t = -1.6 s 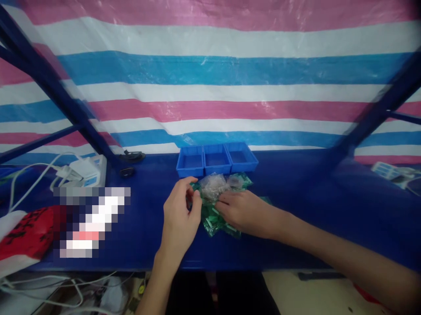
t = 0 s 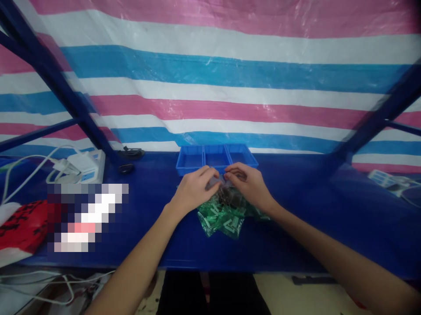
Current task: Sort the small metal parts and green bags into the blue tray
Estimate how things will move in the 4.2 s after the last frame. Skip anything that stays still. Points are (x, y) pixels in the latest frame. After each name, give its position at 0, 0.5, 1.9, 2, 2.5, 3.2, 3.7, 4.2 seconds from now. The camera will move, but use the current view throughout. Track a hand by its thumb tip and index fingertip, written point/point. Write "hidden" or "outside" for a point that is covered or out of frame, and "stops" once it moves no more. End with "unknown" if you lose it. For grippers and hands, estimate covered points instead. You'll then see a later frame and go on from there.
small clear bag of metal parts: (220, 179) (222, 178) (221, 179) (220, 179) (221, 179) (220, 178) (221, 178) (215, 163)
left hand: (219, 182)/(218, 179) (221, 182)/(221, 180) (220, 181)/(222, 179) (220, 181)/(221, 181) (221, 181)/(219, 182) (220, 178)/(223, 173) (219, 178)/(223, 174) (205, 171)/(208, 166)
right hand: (227, 175)/(225, 173) (224, 177)/(223, 177) (222, 178)/(225, 182) (222, 177)/(223, 183) (222, 178)/(222, 182) (222, 178)/(220, 181) (224, 175)/(223, 179) (220, 160)/(219, 161)

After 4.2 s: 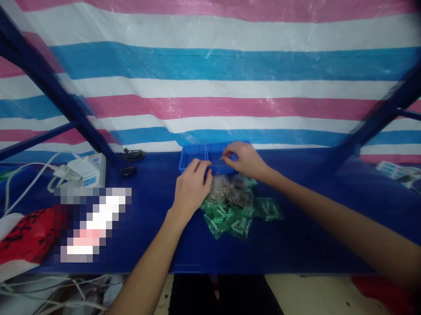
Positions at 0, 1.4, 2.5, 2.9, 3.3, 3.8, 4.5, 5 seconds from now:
small green bag: hidden (194, 189) (222, 177) (227, 173) (225, 179) (227, 177) stops
left hand: (210, 172)/(213, 166) (200, 188)/(194, 183) (216, 173)/(220, 168) (212, 180)/(225, 171) (213, 179)/(223, 173) (218, 177)/(222, 174) (216, 182)/(224, 167) (213, 178)/(222, 168)
right hand: (224, 159)/(223, 160) (225, 197)/(216, 193) (227, 183)/(224, 172) (233, 176)/(229, 173) (232, 177)/(228, 166) (231, 183)/(225, 175) (235, 175)/(236, 158) (232, 178)/(230, 169)

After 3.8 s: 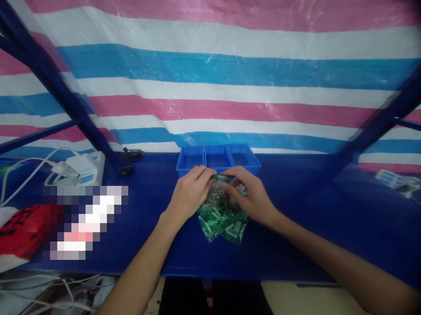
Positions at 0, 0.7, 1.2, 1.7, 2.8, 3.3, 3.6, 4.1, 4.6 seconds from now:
small green bag: (222, 179) (223, 174) (221, 176) (222, 174) (215, 168) (194, 149) (191, 158) (191, 165) (191, 165)
left hand: (214, 179)/(218, 176) (212, 184)/(220, 169) (209, 180)/(218, 170) (216, 181)/(221, 167) (214, 177)/(216, 161) (192, 152)/(192, 155) (186, 153)/(188, 151) (196, 141)/(199, 138) (232, 158)/(235, 157)
right hand: (226, 185)/(221, 177) (231, 177)/(232, 161) (228, 180)/(226, 171) (228, 179)/(232, 185) (225, 173)/(225, 167) (196, 147)/(199, 149) (191, 155)/(192, 158) (213, 157)/(210, 159) (239, 191)/(235, 187)

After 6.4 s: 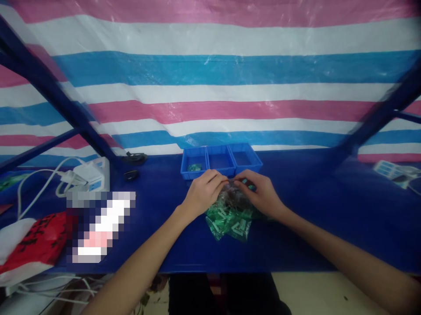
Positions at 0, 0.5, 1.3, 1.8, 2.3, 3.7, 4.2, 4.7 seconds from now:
small clear bag of metal parts: (232, 183) (231, 181) (232, 179) (230, 179) (246, 155) (241, 163) stops
left hand: (226, 183)/(229, 179) (224, 185)/(227, 178) (226, 186)/(231, 177) (225, 182)/(229, 174) (222, 180)/(227, 170) (219, 181)/(225, 176) (221, 181)/(226, 177) (216, 178)/(222, 173)
right hand: (236, 182)/(234, 182) (235, 181)/(236, 186) (236, 181)/(237, 184) (236, 183)/(232, 181) (253, 157)/(249, 155) unknown

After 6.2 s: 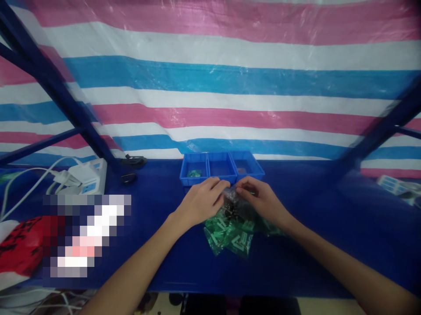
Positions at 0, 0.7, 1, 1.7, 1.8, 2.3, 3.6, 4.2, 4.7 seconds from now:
left hand: (222, 194)/(229, 188) (226, 197)/(232, 194) (227, 196)/(228, 195) (227, 193)/(228, 190) (227, 193)/(228, 189) (228, 194)/(229, 192) (231, 199)/(233, 184) (230, 194)/(230, 185) (226, 191)/(230, 186)
right hand: (237, 188)/(237, 191) (236, 189)/(236, 189) (237, 189)/(237, 183) (237, 192)/(234, 191) (237, 192)/(234, 191) (237, 190)/(236, 181) (238, 189)/(238, 180) (238, 193)/(233, 188) (238, 189)/(238, 197)

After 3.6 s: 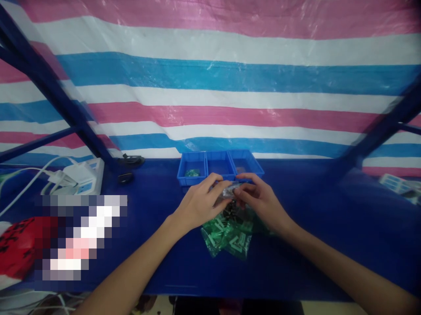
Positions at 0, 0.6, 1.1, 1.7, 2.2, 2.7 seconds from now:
left hand: (229, 199)/(232, 184) (228, 194)/(229, 185) (224, 191)/(229, 185) (226, 194)/(227, 192) (220, 189)/(226, 181) (220, 188)/(223, 189)
right hand: (236, 189)/(236, 180) (236, 192)/(231, 188) (236, 188)/(237, 197) (237, 192)/(234, 194) stops

